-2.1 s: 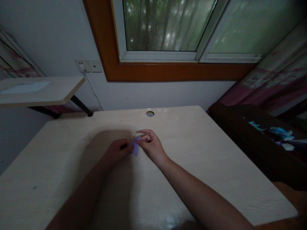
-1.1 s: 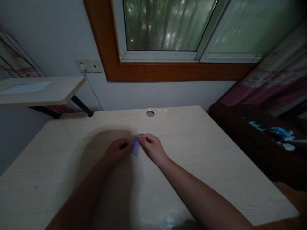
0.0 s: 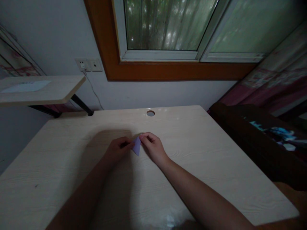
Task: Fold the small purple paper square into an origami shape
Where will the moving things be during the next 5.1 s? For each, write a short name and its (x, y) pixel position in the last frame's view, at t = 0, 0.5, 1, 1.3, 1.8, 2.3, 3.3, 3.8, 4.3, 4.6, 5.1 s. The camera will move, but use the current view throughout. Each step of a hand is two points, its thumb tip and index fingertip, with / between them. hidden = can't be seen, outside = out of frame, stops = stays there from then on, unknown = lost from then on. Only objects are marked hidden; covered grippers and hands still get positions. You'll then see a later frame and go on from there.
small purple origami paper: (137, 146) (136, 143) (135, 148) (135, 147) (134, 140) (133, 140) (140, 137) (136, 136) stops
left hand: (134, 144)/(132, 147) (132, 142)/(131, 145) (131, 142)/(130, 143) (133, 143)/(132, 143) (127, 137)/(126, 138) (127, 137)/(126, 138) (127, 138)/(127, 134) (129, 140)/(130, 140) (130, 139)/(130, 144) (129, 138)/(128, 144) (130, 141)/(132, 139)
right hand: (140, 137)/(140, 139) (139, 139)/(138, 141) (136, 144)/(134, 145) (136, 144)/(134, 145) (143, 138)/(141, 138) (140, 138)/(138, 138) (148, 133)/(147, 134) (144, 134)/(141, 133) (139, 138)/(137, 143) (141, 136)/(139, 141) (142, 135)/(141, 140)

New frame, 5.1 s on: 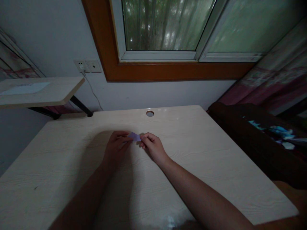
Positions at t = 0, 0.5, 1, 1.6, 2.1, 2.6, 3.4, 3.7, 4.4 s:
small purple origami paper: (134, 137) (132, 142) (133, 144) (132, 139) (133, 145) (140, 137) (135, 146) (135, 145) (137, 141)
left hand: (130, 142)/(132, 140) (131, 142)/(131, 142) (132, 144)/(132, 144) (126, 140)/(125, 142) (130, 143)/(130, 145) (123, 138)/(124, 140) (133, 144)/(133, 146) (131, 144)/(130, 147) (130, 142)/(129, 145)
right hand: (141, 136)/(141, 141) (136, 143)/(135, 143) (135, 144)/(134, 144) (145, 134)/(144, 135) (137, 142)/(136, 144) (148, 133)/(146, 135) (137, 144)/(135, 144) (140, 141)/(138, 142) (142, 137)/(142, 141)

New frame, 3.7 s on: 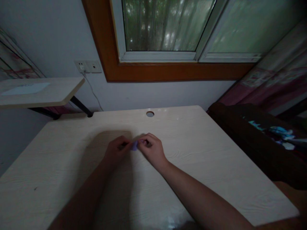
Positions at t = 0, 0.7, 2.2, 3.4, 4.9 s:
small purple origami paper: (135, 146) (137, 141) (137, 140) (135, 137) (133, 142)
left hand: (132, 144)/(130, 147) (130, 142)/(129, 145) (135, 145)/(135, 137) (132, 143)/(131, 135) (130, 140)/(131, 137)
right hand: (140, 142)/(138, 142) (142, 137)/(142, 141) (144, 135)/(143, 140) (141, 138)/(139, 142) (134, 148)/(134, 152)

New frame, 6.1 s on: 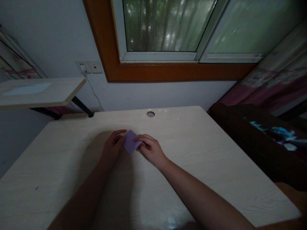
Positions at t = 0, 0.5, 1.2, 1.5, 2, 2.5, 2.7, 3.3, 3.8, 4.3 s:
small purple origami paper: (131, 142) (134, 140) (135, 136) (134, 139) (134, 142) (136, 145) (136, 145) (136, 144) stops
left hand: (125, 137)/(126, 131) (125, 146)/(131, 140) (131, 143)/(130, 143) (132, 145)/(127, 143) (133, 145)/(129, 139) (133, 145)/(131, 141) (133, 144)/(131, 140) (133, 144)/(131, 139) (134, 144)/(131, 139) (133, 144)/(131, 141)
right hand: (141, 145)/(134, 142) (143, 144)/(138, 138) (139, 141)/(138, 142) (138, 141)/(138, 145) (137, 142)/(139, 143) (138, 141)/(140, 142) (137, 142)/(140, 142) (137, 143)/(140, 139) (137, 144)/(140, 132) (137, 144)/(140, 132)

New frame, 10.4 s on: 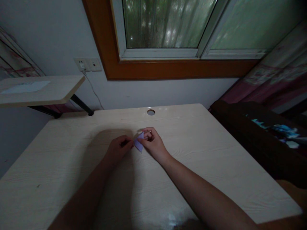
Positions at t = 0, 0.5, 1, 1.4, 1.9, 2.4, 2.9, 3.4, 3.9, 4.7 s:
small purple origami paper: (139, 142) (139, 143) (139, 144) (137, 140) (136, 140) (136, 140) (135, 140) (133, 139) (132, 138) (131, 136)
left hand: (133, 142)/(132, 146) (132, 142)/(131, 146) (132, 144)/(131, 147) (131, 141)/(129, 145) (130, 140)/(129, 143) (133, 142)/(132, 144) (133, 142)/(132, 144) (132, 141)/(131, 144) (130, 139)/(129, 142) (129, 138)/(128, 141)
right hand: (139, 139)/(143, 131) (141, 137)/(145, 129) (146, 132)/(150, 128) (137, 140)/(136, 139) (138, 139)/(138, 140) (138, 140)/(137, 141) (137, 140)/(136, 142) (136, 141)/(135, 144) (137, 139)/(135, 141) (136, 142)/(135, 143)

